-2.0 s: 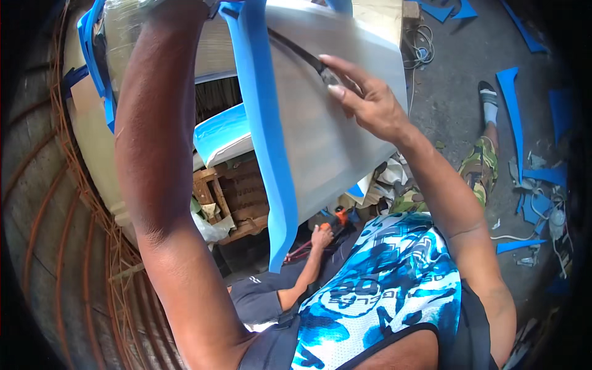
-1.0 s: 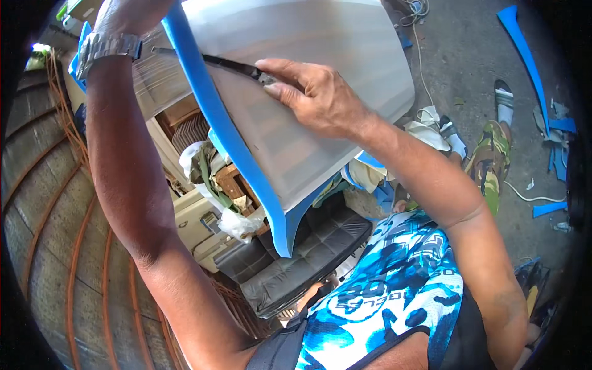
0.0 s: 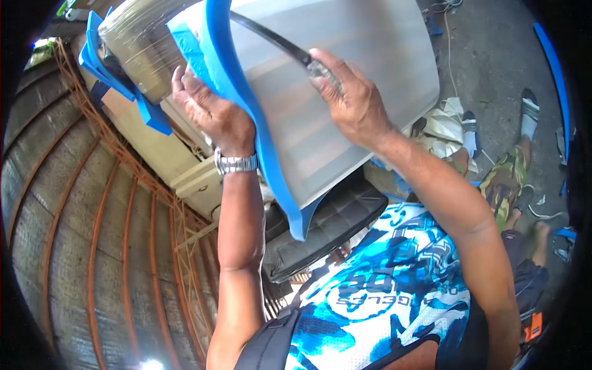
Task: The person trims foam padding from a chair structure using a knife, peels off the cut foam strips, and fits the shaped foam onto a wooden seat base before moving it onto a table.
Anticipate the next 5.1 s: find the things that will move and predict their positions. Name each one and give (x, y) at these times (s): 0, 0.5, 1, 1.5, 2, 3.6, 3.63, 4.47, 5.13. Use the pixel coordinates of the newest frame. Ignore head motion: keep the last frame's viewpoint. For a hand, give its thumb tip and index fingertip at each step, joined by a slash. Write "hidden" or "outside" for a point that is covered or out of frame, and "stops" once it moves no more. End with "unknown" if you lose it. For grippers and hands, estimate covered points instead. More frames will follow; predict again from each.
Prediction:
long-bladed knife: (301, 55) (280, 73) (300, 104) (269, 100) (287, 116) (457, 43) (469, 53) hidden hidden
left hand: (187, 83)/(186, 72) (199, 144)/(216, 127) (200, 66)/(153, 64) (176, 65)/(146, 58) (170, 42)/(154, 44) (331, 114)/(311, 53) (320, 115)/(303, 55) (344, 119)/(361, 95) (197, 43)/(222, 29)
right hand: (315, 88)/(313, 58) (304, 95)/(301, 68) (325, 122)/(316, 98) (290, 113)/(279, 91) (310, 127)/(294, 107) (456, 64)/(454, 35) (470, 79)/(473, 56) unknown

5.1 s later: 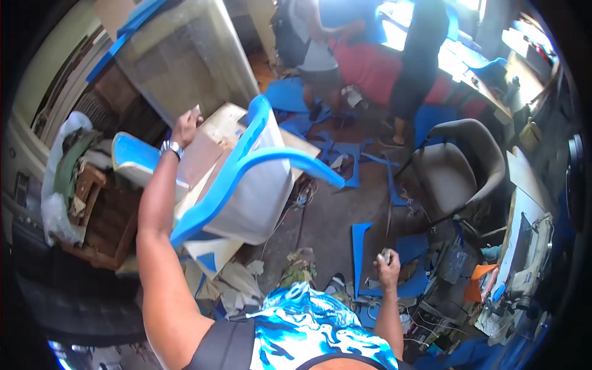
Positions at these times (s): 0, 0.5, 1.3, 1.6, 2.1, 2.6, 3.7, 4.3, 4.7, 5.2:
long-bladed knife: (388, 236) (404, 196) (345, 114) (332, 77) (312, 59) hidden (333, 183) (278, 185) (272, 171) (252, 159)
left hand: (193, 109)/(199, 118) (210, 120)/(219, 128) (215, 361)/(230, 352) (240, 304)/(246, 301) (241, 278)/(247, 274) (239, 281)/(247, 277) (231, 197)/(217, 164) (218, 88)/(227, 90) (284, 128)/(281, 102) (269, 115)/(263, 105)
right hand: (380, 256)/(385, 250) (394, 213)/(398, 210) (351, 127)/(350, 126) (338, 90)/(334, 86) (305, 59)/(300, 58) (181, 99)/(191, 88) (333, 196)/(327, 192) (279, 197)/(275, 196) (273, 183)/(268, 182) (258, 173)/(253, 170)

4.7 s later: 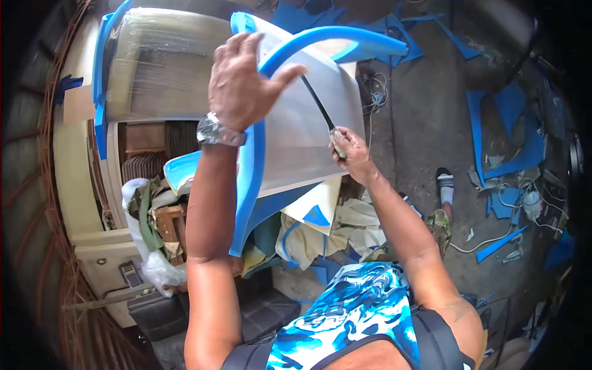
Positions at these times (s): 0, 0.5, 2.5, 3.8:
long-bladed knife: (327, 118) (289, 123) hidden (198, 31)
curved wooden chair shell with blue foam padding: (296, 120) (296, 120) (290, 64) (273, 123)
left hand: (293, 63)/(259, 34) (253, 65)/(238, 58) (270, 62)/(254, 90) (294, 240)/(287, 212)
right hand: (337, 133)/(331, 132) (309, 137)/(301, 135) (377, 99)/(376, 105) (208, 37)/(219, 29)

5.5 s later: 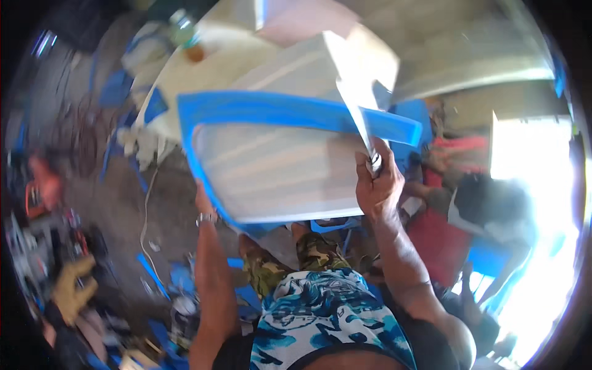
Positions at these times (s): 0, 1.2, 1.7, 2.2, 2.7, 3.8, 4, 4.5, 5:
long-bladed knife: (365, 139) (416, 98) (380, 132) (317, 189) (243, 192) (227, 194) (239, 201) (242, 203) (253, 185)
curved wooden chair shell with blue foam padding: (287, 162) (284, 120) (274, 133) (281, 140) stops
left hand: (198, 180)/(206, 179) (212, 174)/(215, 181) (187, 191)/(202, 196) (200, 176)/(196, 186) (206, 182)/(202, 187) (192, 183)/(189, 185) (187, 186)/(183, 189) (187, 184)/(184, 187) (212, 180)/(211, 191)
right hand: (362, 157)/(377, 140) (396, 107)/(398, 98) (389, 102)/(383, 95) (340, 208)/(336, 198) (263, 198)/(261, 186) (246, 192)/(236, 187) (261, 199)/(251, 193) (264, 198)/(253, 195) (275, 178)/(259, 176)

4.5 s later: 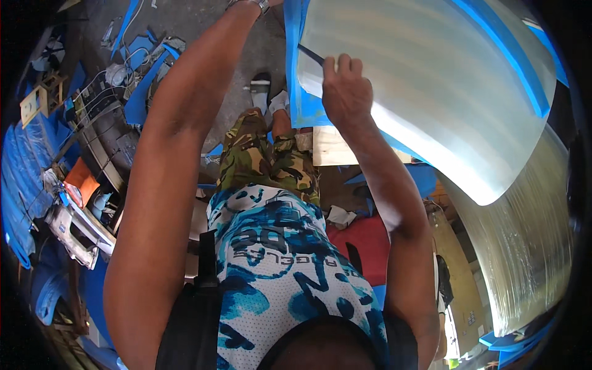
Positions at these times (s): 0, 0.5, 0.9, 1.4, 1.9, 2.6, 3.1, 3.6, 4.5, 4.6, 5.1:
long-bladed knife: (315, 56) (345, 61) (313, 35) (303, 38) (309, 35) (261, 24) (267, 32) (271, 34) hidden hidden (544, 116)
curved wooden chair shell with blue foam padding: (426, 83) (426, 83) (426, 83) (426, 83) (426, 83) (426, 83) (426, 83) (426, 83) outside outside (411, 6)
left hand: outside (311, 9)/(295, 13) (290, 7)/(277, 7) outside/(242, 2) (254, 6)/(245, 13) (251, 34)/(246, 33) (243, 35)/(239, 37) (239, 37)/(240, 39) outside/(231, 4) outside/(223, 4) outside
right hand: (339, 80)/(336, 66) (367, 84)/(363, 64) (343, 57)/(337, 38) (338, 52)/(325, 35) (344, 49)/(327, 31) (296, 31)/(277, 19) (299, 37)/(280, 24) (303, 35)/(281, 25) (534, 107)/(542, 113) (532, 107)/(537, 115) (528, 124)/(529, 128)

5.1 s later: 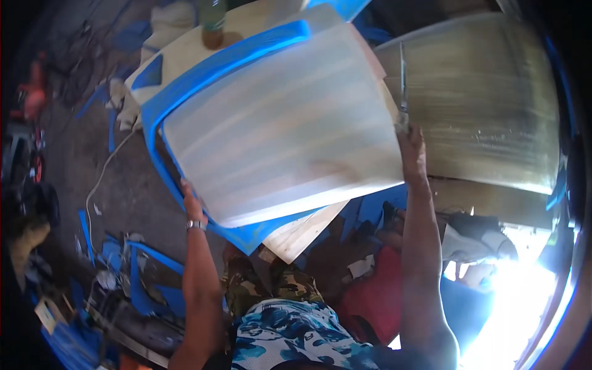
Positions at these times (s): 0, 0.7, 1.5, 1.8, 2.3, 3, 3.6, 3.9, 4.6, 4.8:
long-bladed knife: (404, 102) (395, 133) (382, 167) (336, 195) (287, 224) (321, 234) (390, 229) (374, 203) (298, 200) (321, 207)
curved wooden chair shell with blue foam padding: (278, 129) (286, 135) (308, 209) (328, 189) (361, 185) (343, 213) stops
left hand: (183, 182)/(190, 177) (120, 169)/(122, 155) unknown
right hand: (396, 127)/(403, 121) (398, 86)/(387, 84) (384, 199)/(370, 185) (318, 234)/(317, 229) (281, 239)/(274, 237) (309, 252)/(306, 251) (372, 234)/(369, 235) (363, 209)/(354, 213) (294, 212)/(299, 212) (345, 220)/(336, 222)

